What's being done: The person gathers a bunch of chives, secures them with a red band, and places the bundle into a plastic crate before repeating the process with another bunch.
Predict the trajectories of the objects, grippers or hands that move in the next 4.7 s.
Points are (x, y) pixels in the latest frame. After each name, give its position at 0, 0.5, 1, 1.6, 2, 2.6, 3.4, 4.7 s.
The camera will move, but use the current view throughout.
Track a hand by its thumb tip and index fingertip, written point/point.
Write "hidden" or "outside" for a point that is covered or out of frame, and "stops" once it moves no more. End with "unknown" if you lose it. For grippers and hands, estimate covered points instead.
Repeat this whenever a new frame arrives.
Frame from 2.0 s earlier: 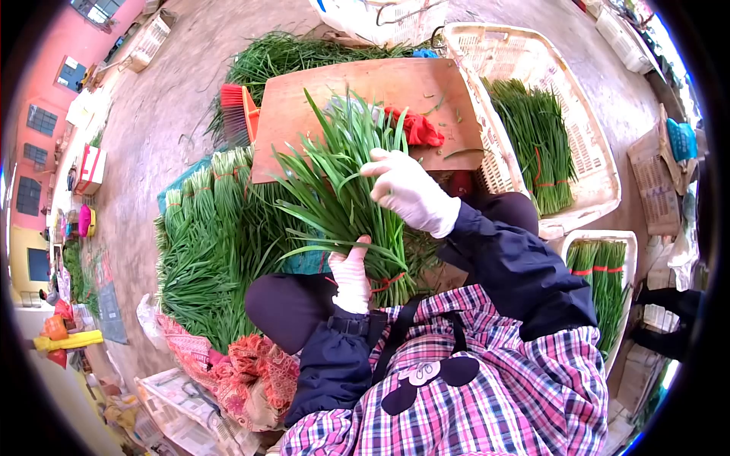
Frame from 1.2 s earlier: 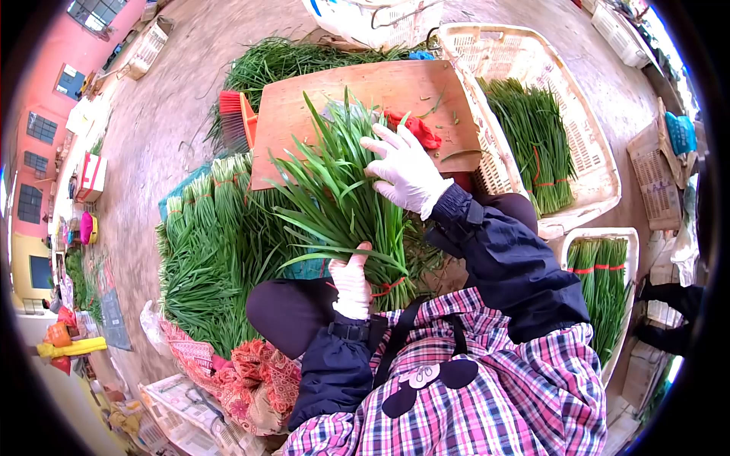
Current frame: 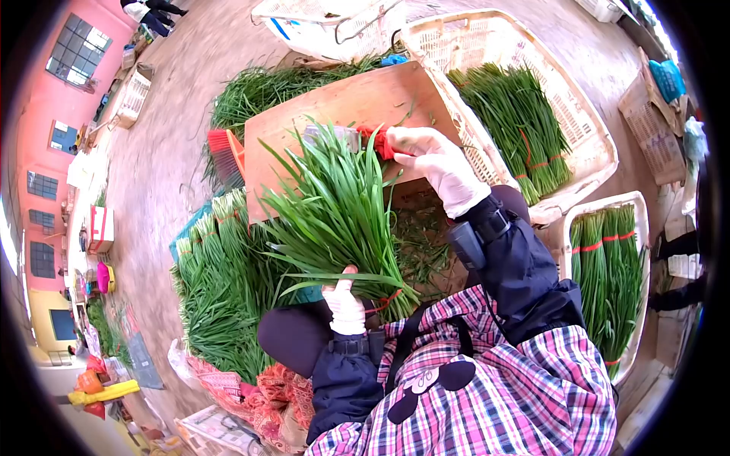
leafy chive bundle with red band: (344, 219) (350, 217) (346, 220) (348, 225) (310, 243) (350, 212) (322, 215) (335, 217)
left hand: (350, 271)/(347, 263) (354, 276)/(351, 270) (352, 277)/(352, 273) (346, 272)/(345, 266) (303, 256)/(305, 253) (309, 284)/(314, 277) (311, 242)/(318, 230) (347, 246)/(335, 237)
right hand: (413, 158)/(399, 155) (380, 181)/(374, 174) (384, 183)/(372, 175) (383, 156)/(379, 152) (367, 285)/(373, 225) (371, 250)/(359, 227) (355, 258)/(365, 209) (387, 196)/(398, 151)

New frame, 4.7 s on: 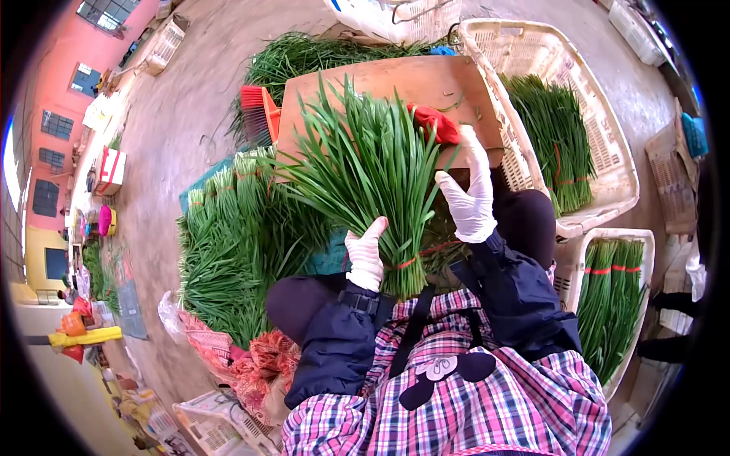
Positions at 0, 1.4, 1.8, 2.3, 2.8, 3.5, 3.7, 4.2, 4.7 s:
leafy chive bundle with red band: (376, 188) (387, 172) (380, 183) (385, 167) (379, 171) (376, 182) (365, 185) stops
right hand: (442, 175)/(463, 134) (377, 219)/(378, 213) (392, 230)/(392, 241) (347, 213)/(352, 204) (345, 241)/(350, 246) (398, 221)/(428, 167) (391, 206)/(416, 161) (389, 217)/(377, 198) (389, 219)/(382, 203)

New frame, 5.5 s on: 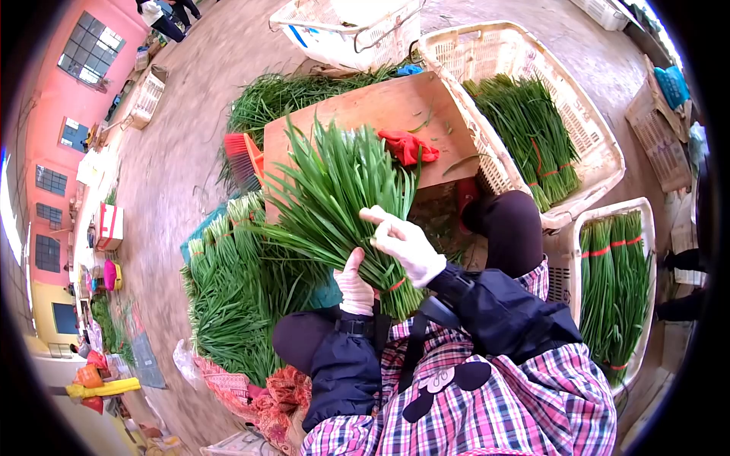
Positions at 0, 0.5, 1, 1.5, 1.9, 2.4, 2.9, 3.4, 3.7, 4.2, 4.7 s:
leafy chive bundle with red band: (351, 211) (364, 212) (368, 212) (356, 222) (358, 219) (360, 214) (360, 213) (355, 220) (367, 229) (373, 225) (422, 184)
left hand: (358, 251)/(352, 237) (365, 256)/(357, 234) (367, 257)/(359, 235) (371, 257)/(360, 233) (369, 260)/(362, 236) (371, 261)/(361, 237) (369, 256)/(361, 232) (358, 257)/(356, 244) (358, 268)/(362, 259) (363, 269)/(361, 258) (432, 237)/(413, 195)
right hand: (376, 245)/(381, 245) (396, 186)/(386, 167) (397, 188)/(400, 184) (375, 207)/(358, 190) (363, 204)/(365, 202) (370, 178)/(363, 160) (367, 179)/(365, 170) (375, 250)/(403, 195) (399, 236)/(416, 195) (398, 240)/(412, 198) (401, 269)/(405, 218)

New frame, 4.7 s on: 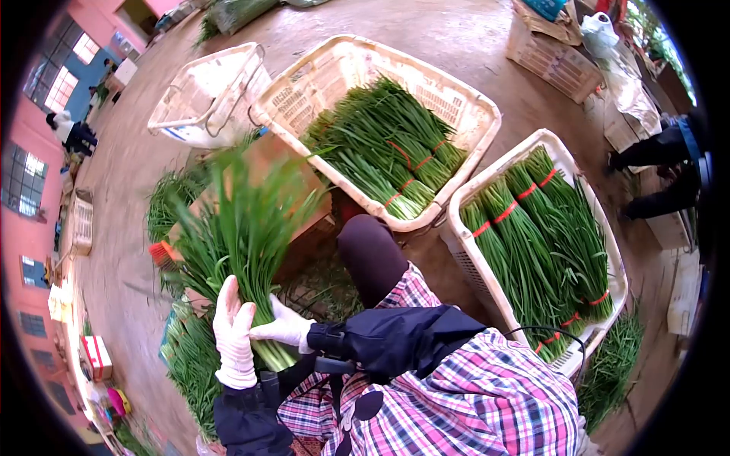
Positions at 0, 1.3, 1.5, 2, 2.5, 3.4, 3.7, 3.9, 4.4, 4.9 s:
leafy chive bundle with red band: (242, 262) (424, 87) (425, 94) (415, 99) (402, 102) (401, 109) (395, 106) (397, 117) stops
left hand: (248, 307)/(231, 278) (436, 147)/(433, 145) (434, 140)/(433, 137) (428, 134)/(427, 125) (422, 138)/(412, 137) (393, 135)/(392, 118) (392, 135)/(390, 125) (395, 130)/(391, 123) (230, 365)/(225, 360) (221, 382)/(213, 379)
right hand: (252, 334)/(251, 289) (429, 101)/(428, 88) (430, 107)/(430, 95) (435, 120)/(438, 105) (436, 128)/(448, 117) (419, 134)/(422, 111) (413, 137)/(419, 116) (420, 144)/(423, 127) (396, 131)/(394, 125) (355, 170)/(354, 163)

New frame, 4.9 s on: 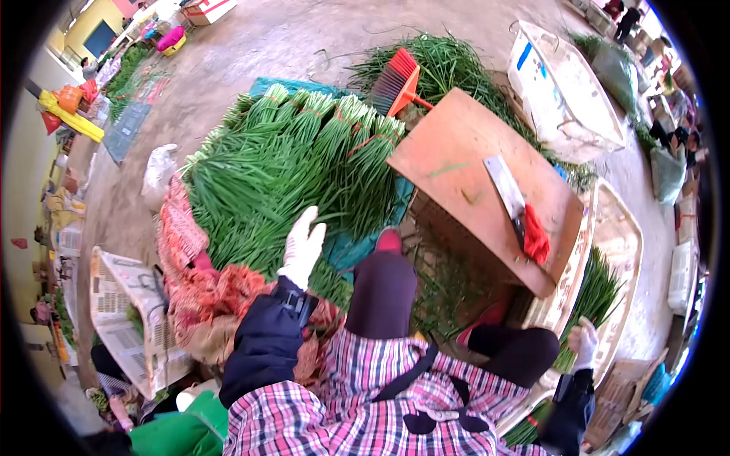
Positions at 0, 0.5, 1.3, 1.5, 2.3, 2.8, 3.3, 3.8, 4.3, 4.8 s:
chive bundle with pale stems and loose red band: (374, 182) (374, 182) (372, 178) (366, 189) (298, 296) (379, 351) (367, 345) (355, 334) (364, 361) (371, 366)
left hand: (321, 226)/(314, 209) (395, 154)/(376, 132) (387, 156)/(369, 138) (379, 166)/(358, 146) (290, 349)/(289, 251) (390, 408)/(399, 358) (379, 392)/(406, 352) (409, 352)/(408, 314) (441, 327)/(444, 332) (446, 349)/(447, 352)
right hand: (584, 329)/(582, 319) (550, 401)/(552, 399) (550, 383)/(548, 383) (556, 383)/(555, 381) (494, 347)/(499, 313) (467, 386)/(486, 355) (467, 375)/(485, 345) (466, 326)/(466, 321) (467, 332)/(468, 326) (468, 361)/(478, 343)

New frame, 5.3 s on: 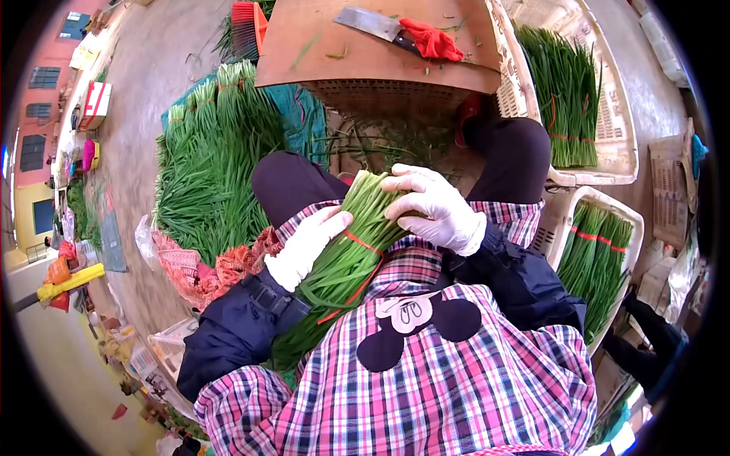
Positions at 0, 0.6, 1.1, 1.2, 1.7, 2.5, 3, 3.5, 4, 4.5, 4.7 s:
chive bundle with pale stems and loose red band: (342, 262) (345, 267) (350, 260) (351, 260) (350, 263) (349, 266) (350, 265) (354, 258) stops
left hand: (348, 216)/(358, 211) (372, 230)/(364, 203) (369, 227)/(362, 204) (369, 227)/(363, 203) (367, 225)/(362, 204) (374, 228)/(355, 198) (374, 227)/(355, 197) (372, 226)/(360, 198) (368, 248)/(346, 197) stops
right hand: (402, 223)/(395, 214) (392, 235)/(386, 227) (399, 184)/(404, 181) (435, 162)/(435, 157) (400, 226)/(394, 218) (386, 222)/(381, 211) (390, 222)/(382, 212) (397, 207)/(394, 203) (433, 200)/(425, 192) (409, 218)/(403, 207) (400, 235)/(393, 227)

